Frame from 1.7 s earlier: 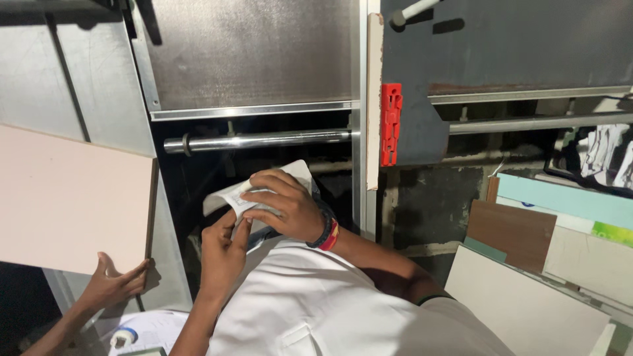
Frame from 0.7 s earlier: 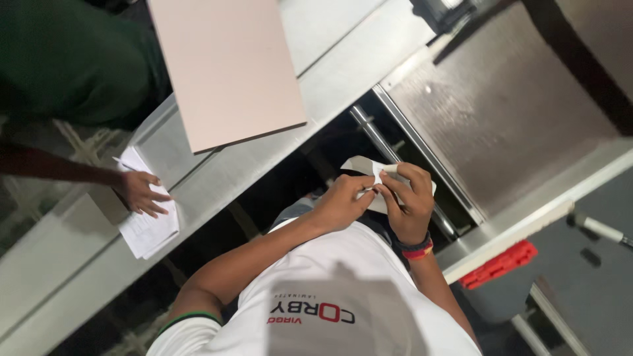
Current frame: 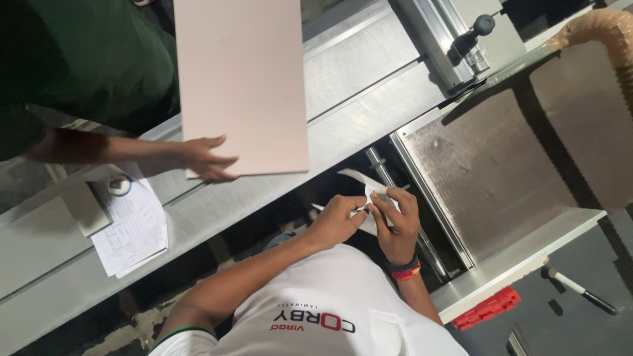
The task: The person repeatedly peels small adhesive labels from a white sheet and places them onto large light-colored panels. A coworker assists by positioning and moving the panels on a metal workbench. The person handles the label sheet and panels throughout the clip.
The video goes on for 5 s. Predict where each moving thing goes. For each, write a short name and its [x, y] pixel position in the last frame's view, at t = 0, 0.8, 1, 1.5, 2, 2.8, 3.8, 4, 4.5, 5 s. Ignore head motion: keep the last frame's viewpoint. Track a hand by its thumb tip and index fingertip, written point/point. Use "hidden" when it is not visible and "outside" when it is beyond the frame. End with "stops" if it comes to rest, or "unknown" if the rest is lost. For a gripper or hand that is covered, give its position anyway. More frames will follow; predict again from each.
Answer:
white label sheet: [366, 200] [340, 232] [336, 239] [316, 259] [271, 297] [271, 308] stops
left hand: [367, 212]/[372, 209] [328, 249]/[334, 238] [323, 258]/[327, 250] [292, 279]/[302, 268] [244, 314]/[252, 307] [245, 326]/[254, 319] stops
right hand: [368, 207]/[373, 195] [463, 248]/[467, 245] [454, 255]/[457, 253] [433, 301]/[451, 296] [399, 304]/[440, 311] stops

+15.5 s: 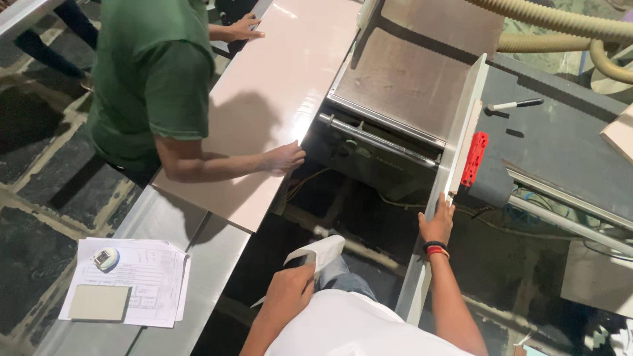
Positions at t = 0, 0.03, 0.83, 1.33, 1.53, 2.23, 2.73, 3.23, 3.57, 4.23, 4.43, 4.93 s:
white label sheet: [321, 252] [320, 253] [321, 251] [322, 253] [321, 251] [320, 249] [321, 250] [303, 256] [305, 257] [313, 250] [315, 249] [317, 244]
left hand: [313, 280]/[314, 272] [313, 280]/[314, 272] [315, 280]/[318, 266] [317, 280]/[319, 266] [317, 279]/[319, 266] [316, 279]/[319, 264] [309, 286]/[310, 277] [305, 288]/[304, 282] [305, 287]/[305, 279] [310, 281]/[311, 274] [311, 279]/[312, 273] [314, 279]/[315, 268]

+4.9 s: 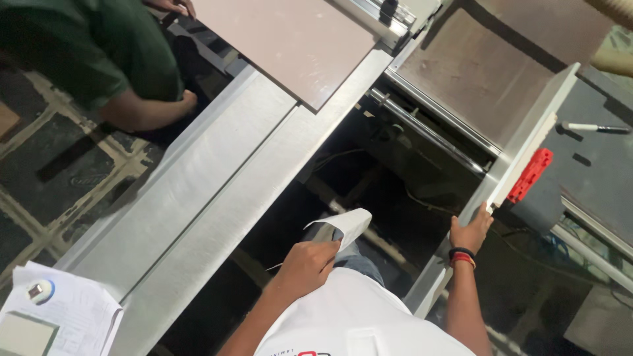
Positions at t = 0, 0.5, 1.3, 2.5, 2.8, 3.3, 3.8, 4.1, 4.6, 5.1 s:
white label sheet: [344, 225] [346, 226] [341, 213] [371, 190] [345, 171] [310, 180] [310, 185] [315, 176] [329, 167] [324, 164]
small white adhesive label: hidden hidden hidden [391, 176] [460, 151] [375, 94] [444, 114] [410, 102] [432, 141] [432, 141]
large pale pink panel: [282, 35] [282, 35] [282, 35] [282, 35] [282, 35] [282, 35] [282, 35] [282, 35] [372, 60] [371, 62]
left hand: [334, 258]/[338, 248] [335, 257]/[339, 245] [320, 217]/[325, 208] [360, 199]/[363, 185] [333, 181]/[332, 170] [306, 195]/[300, 186] [297, 193]/[291, 188] [299, 187]/[296, 178] [313, 176]/[311, 167] [309, 181]/[312, 169]
right hand: [453, 214]/[488, 198] [453, 215]/[489, 197] [443, 204]/[452, 193] [397, 177]/[396, 171] [469, 158]/[463, 156] [387, 96]/[401, 85] [442, 116]/[460, 105] [418, 104]/[422, 93] [420, 154]/[440, 146] [410, 151]/[441, 143]

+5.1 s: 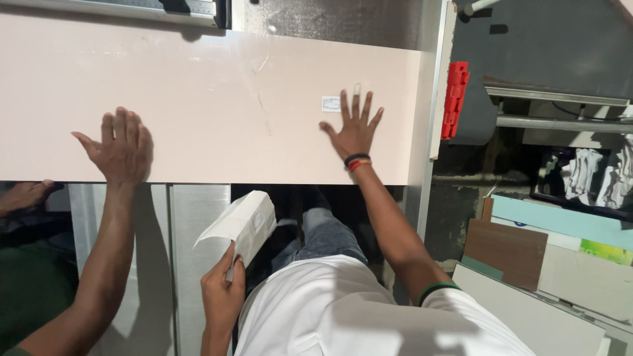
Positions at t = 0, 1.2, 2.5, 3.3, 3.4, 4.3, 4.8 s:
white label sheet: [240, 226] [304, 221] [297, 210] [294, 219] [295, 220] [289, 230] [290, 232]
large pale pink panel: [193, 107] [196, 108] [198, 60] [205, 78] [201, 76] [186, 72] [193, 73]
left hand: [238, 261]/[232, 242] [284, 234]/[286, 228] [277, 227]/[278, 222] [277, 238]/[276, 229] [276, 240]/[275, 232] [274, 251]/[274, 240] [276, 253]/[277, 242]
right hand: [317, 123]/[343, 90] [298, 190]/[310, 147] [299, 146]/[312, 101] [297, 161]/[309, 114] [298, 160]/[310, 114] [297, 155]/[310, 108] [300, 151]/[312, 107]

